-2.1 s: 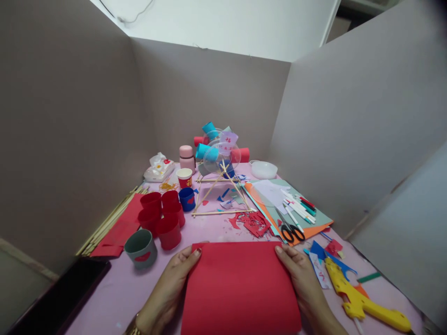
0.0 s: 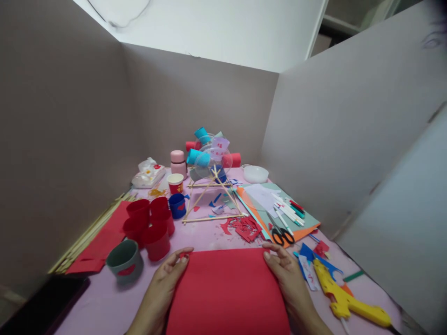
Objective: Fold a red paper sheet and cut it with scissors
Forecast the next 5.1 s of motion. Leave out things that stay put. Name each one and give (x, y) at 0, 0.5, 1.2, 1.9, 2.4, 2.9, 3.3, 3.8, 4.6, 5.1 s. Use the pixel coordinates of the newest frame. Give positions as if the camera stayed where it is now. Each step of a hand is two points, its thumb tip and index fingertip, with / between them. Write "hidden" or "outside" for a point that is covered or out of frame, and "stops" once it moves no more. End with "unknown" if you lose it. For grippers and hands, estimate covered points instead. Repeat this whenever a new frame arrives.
left hand: (192, 255)/(190, 249) (195, 258)/(192, 251) (190, 257)/(193, 254) (190, 251)/(190, 250) (191, 251)/(191, 244) (189, 250)/(189, 252) (188, 251)/(188, 251) (192, 258)/(192, 256) (191, 261)/(190, 259) (190, 256)/(189, 254)
right hand: (264, 252)/(262, 246) (265, 252)/(264, 249) (262, 255)/(264, 251) (264, 251)/(263, 247) (266, 249)/(263, 244) (267, 248)/(268, 253) (268, 247)/(270, 255) (265, 251)/(265, 246) (266, 253)/(266, 248) (263, 249)/(264, 251)

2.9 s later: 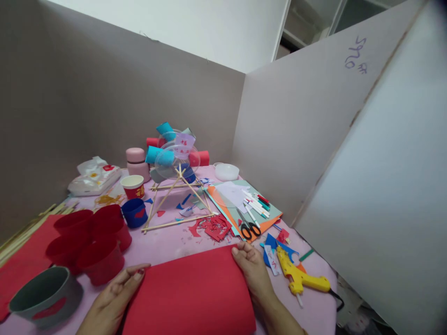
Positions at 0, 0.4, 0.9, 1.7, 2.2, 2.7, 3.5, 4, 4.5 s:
red paper sheet: (191, 296) (192, 295) (195, 304) (198, 304) (191, 302) (192, 300) (188, 294) (187, 299) (191, 295)
left hand: (145, 268)/(147, 269) (144, 269)/(145, 268) (149, 276)/(150, 273) (147, 280)/(147, 278) (147, 275)/(146, 272) (149, 278)/(147, 277) (144, 275)/(144, 276) (146, 274)/(143, 273) (150, 273)/(145, 268)
right hand: (233, 248)/(235, 253) (234, 248)/(237, 255) (232, 252)/(233, 246) (232, 254)/(234, 248) (230, 250)/(232, 251) (227, 253)/(227, 254) (222, 253)/(225, 256) (225, 250)/(224, 249) (231, 248)/(228, 249)

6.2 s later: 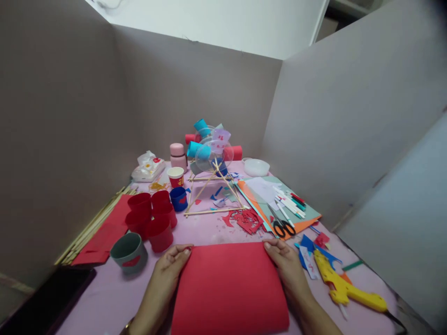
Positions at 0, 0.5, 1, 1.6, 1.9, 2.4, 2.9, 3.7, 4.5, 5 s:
red paper sheet: (230, 285) (242, 330) outside outside (239, 331) (232, 325) outside outside outside outside
left hand: (195, 248)/(194, 250) (193, 287)/(191, 297) (187, 303)/(188, 311) (210, 308)/(237, 300) outside/(233, 294) (223, 332)/(240, 300) outside/(220, 290) outside unknown
right hand: (264, 243)/(264, 246) (270, 271)/(272, 274) (269, 280)/(263, 282) (269, 280)/(263, 282) (269, 279)/(263, 280) outside/(219, 288) (252, 332)/(258, 287) outside/(244, 317) outside outside

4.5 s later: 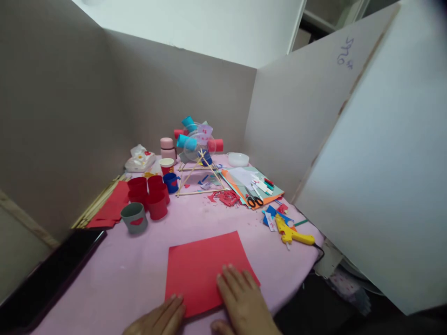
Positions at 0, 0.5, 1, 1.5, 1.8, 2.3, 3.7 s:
red paper sheet: (208, 270) (214, 269) (225, 243) (224, 261) (224, 263) (215, 267) (213, 275)
right hand: (208, 323)/(214, 279) (229, 279)/(212, 275) (262, 234)/(261, 220) (254, 224)/(257, 234) (259, 230)/(261, 235) (254, 235)/(255, 238) (208, 282)/(209, 252)

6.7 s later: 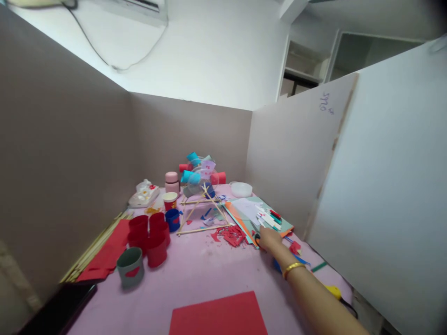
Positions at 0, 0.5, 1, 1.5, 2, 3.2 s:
red paper sheet: (217, 316) (217, 316) (208, 279) (232, 288) (231, 288) (203, 289)
black-handled scissors: (256, 234) (255, 269) (244, 264) (248, 262) (245, 263) (249, 282)
right hand: (255, 236)/(257, 232) (264, 270)/(260, 271) (246, 262)/(239, 257) (241, 272)/(235, 267) (239, 273)/(237, 265) (239, 292)/(239, 283)

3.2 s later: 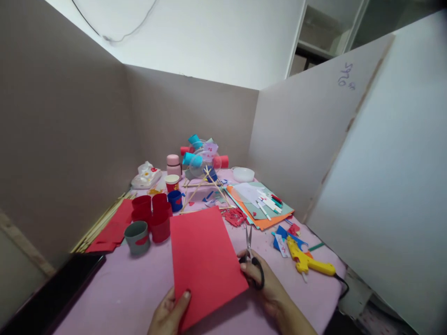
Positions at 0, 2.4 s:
red paper sheet: (205, 262) (202, 274)
left hand: (193, 286)/(196, 275) (183, 274)/(193, 271)

